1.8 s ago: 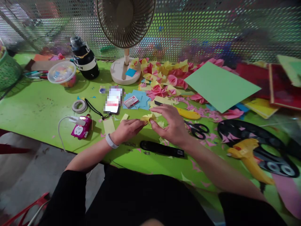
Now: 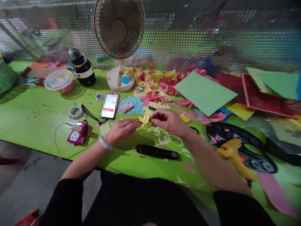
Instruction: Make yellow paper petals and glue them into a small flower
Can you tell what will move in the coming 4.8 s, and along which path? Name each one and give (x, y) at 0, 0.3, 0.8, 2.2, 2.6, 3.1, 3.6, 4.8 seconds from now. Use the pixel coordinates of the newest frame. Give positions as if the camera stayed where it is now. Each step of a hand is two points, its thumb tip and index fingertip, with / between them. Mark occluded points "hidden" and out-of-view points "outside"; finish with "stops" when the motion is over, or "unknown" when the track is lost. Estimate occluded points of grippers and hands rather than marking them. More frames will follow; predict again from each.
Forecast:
small yellow paper flower: (144, 120) (165, 93) hidden hidden hidden hidden hidden hidden
left hand: (135, 128)/(141, 124) (124, 116)/(126, 108) (116, 110)/(118, 101) (129, 119)/(127, 120) (129, 120)/(128, 121) (130, 121)/(128, 122) stops
right hand: (151, 121)/(151, 121) (167, 94)/(169, 93) (156, 95)/(155, 93) (159, 114)/(156, 115) (163, 111)/(160, 114) (158, 111)/(157, 110) (159, 114)/(158, 114) (160, 115)/(160, 113)

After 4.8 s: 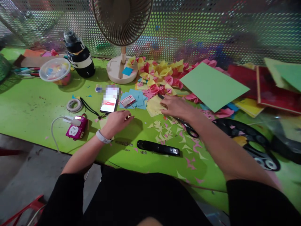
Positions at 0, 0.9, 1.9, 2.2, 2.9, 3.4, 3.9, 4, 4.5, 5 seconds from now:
yellow paper square: hidden (155, 113) (143, 122) (142, 123) (144, 121) (143, 120) (146, 120) stops
left hand: (132, 117)/(130, 118) (139, 113)/(143, 118) (146, 126)/(148, 123) (146, 127)/(148, 124) (146, 125)/(147, 122) (145, 124)/(145, 120) (146, 126)/(143, 114) (146, 126)/(143, 114) (145, 123)/(140, 113) (143, 126)/(138, 109)
right hand: (162, 110)/(162, 108) (155, 115)/(151, 116) (150, 124)/(150, 123) (150, 124)/(150, 123) (151, 121)/(156, 116) (150, 121)/(154, 123) (146, 127)/(147, 126) (146, 127)/(146, 127) (149, 126)/(152, 130) (151, 126)/(154, 129)

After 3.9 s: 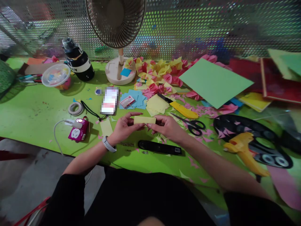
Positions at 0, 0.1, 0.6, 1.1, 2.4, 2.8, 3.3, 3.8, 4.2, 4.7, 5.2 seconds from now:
yellow paper square: (145, 120) (145, 120) (144, 119) (146, 120) (145, 125) (146, 124) (146, 123) (146, 124) (147, 125) (146, 129) (145, 127)
left hand: (145, 126)/(143, 114) (145, 126)/(142, 114) (144, 123)/(140, 113) (143, 126)/(137, 110) (144, 128)/(140, 127) (145, 129)/(144, 129) (146, 127)/(146, 129) (145, 127)/(147, 129) (144, 126)/(145, 130) (148, 134)/(144, 135) (148, 133)/(143, 135)
right hand: (145, 127)/(147, 126) (145, 127)/(146, 127) (149, 126)/(152, 129) (150, 126)/(155, 129) (151, 130)/(145, 130) (147, 127)/(149, 127) (146, 127)/(150, 127) (147, 127)/(150, 127) (149, 123)/(154, 123) (146, 128)/(154, 134) (146, 129)/(154, 136)

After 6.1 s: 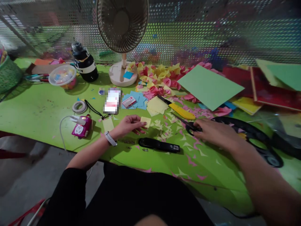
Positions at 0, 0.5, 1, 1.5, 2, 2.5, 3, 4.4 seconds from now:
yellow paper square: (145, 122) (141, 114) (139, 113) (141, 115) (143, 117) (142, 117) (143, 116) (146, 122)
black-handled scissors: (189, 126) (181, 122) (155, 124) (155, 125) (156, 126) (156, 125) (157, 126) (158, 127)
left hand: (147, 124)/(141, 124) (142, 116)/(140, 120) (141, 115)/(141, 119) (144, 118)/(143, 122) (146, 120)/(144, 124) (145, 120)/(143, 124) (143, 118)/(142, 122) (145, 120)/(144, 124)
right hand: (193, 132)/(194, 130) (184, 129)/(186, 124) (156, 134)/(160, 132) (155, 134)/(158, 134) (155, 136)/(159, 134) (155, 134)/(159, 135) (156, 134)/(162, 136) (157, 136)/(162, 137)

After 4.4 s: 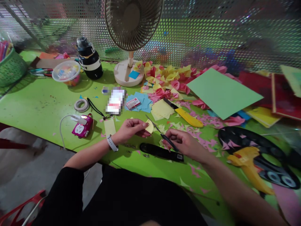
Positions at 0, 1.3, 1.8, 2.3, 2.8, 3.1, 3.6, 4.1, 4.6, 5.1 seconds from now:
yellow paper square: (149, 127) (151, 136) (137, 120) (146, 122) (149, 124) (147, 126) (149, 134) stops
black-handled scissors: (164, 136) (183, 132) (185, 133) (190, 134) stops
left hand: (149, 125)/(148, 128) (151, 135)/(150, 129) (140, 115)/(131, 110) (147, 123)/(145, 116) (146, 128)/(145, 121) (145, 127)/(144, 123) (145, 123)/(145, 123) (147, 122)/(144, 125) (148, 124)/(145, 127) unknown
right hand: (160, 143)/(166, 144) (191, 136)/(190, 133) (140, 123)/(145, 125) (151, 127)/(152, 129) (169, 113)/(167, 114) (174, 108)/(171, 110) (170, 108)/(168, 111) (157, 129)/(155, 128) (157, 129)/(148, 128) (154, 127)/(155, 128)

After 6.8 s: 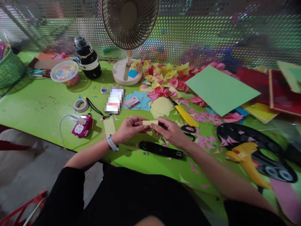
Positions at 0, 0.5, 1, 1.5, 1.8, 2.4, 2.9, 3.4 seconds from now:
left hand: (149, 127)/(147, 121) (148, 126)/(148, 119) (145, 124)/(145, 115) (146, 121)/(144, 124) (147, 125)/(144, 125) (149, 129)/(148, 124) (149, 132)/(151, 127) (149, 131)/(151, 128)
right hand: (151, 126)/(157, 131) (153, 128)/(155, 131) (155, 125)/(159, 129) (156, 128)/(153, 120) (155, 132)/(148, 132) (150, 127)/(153, 129) stops

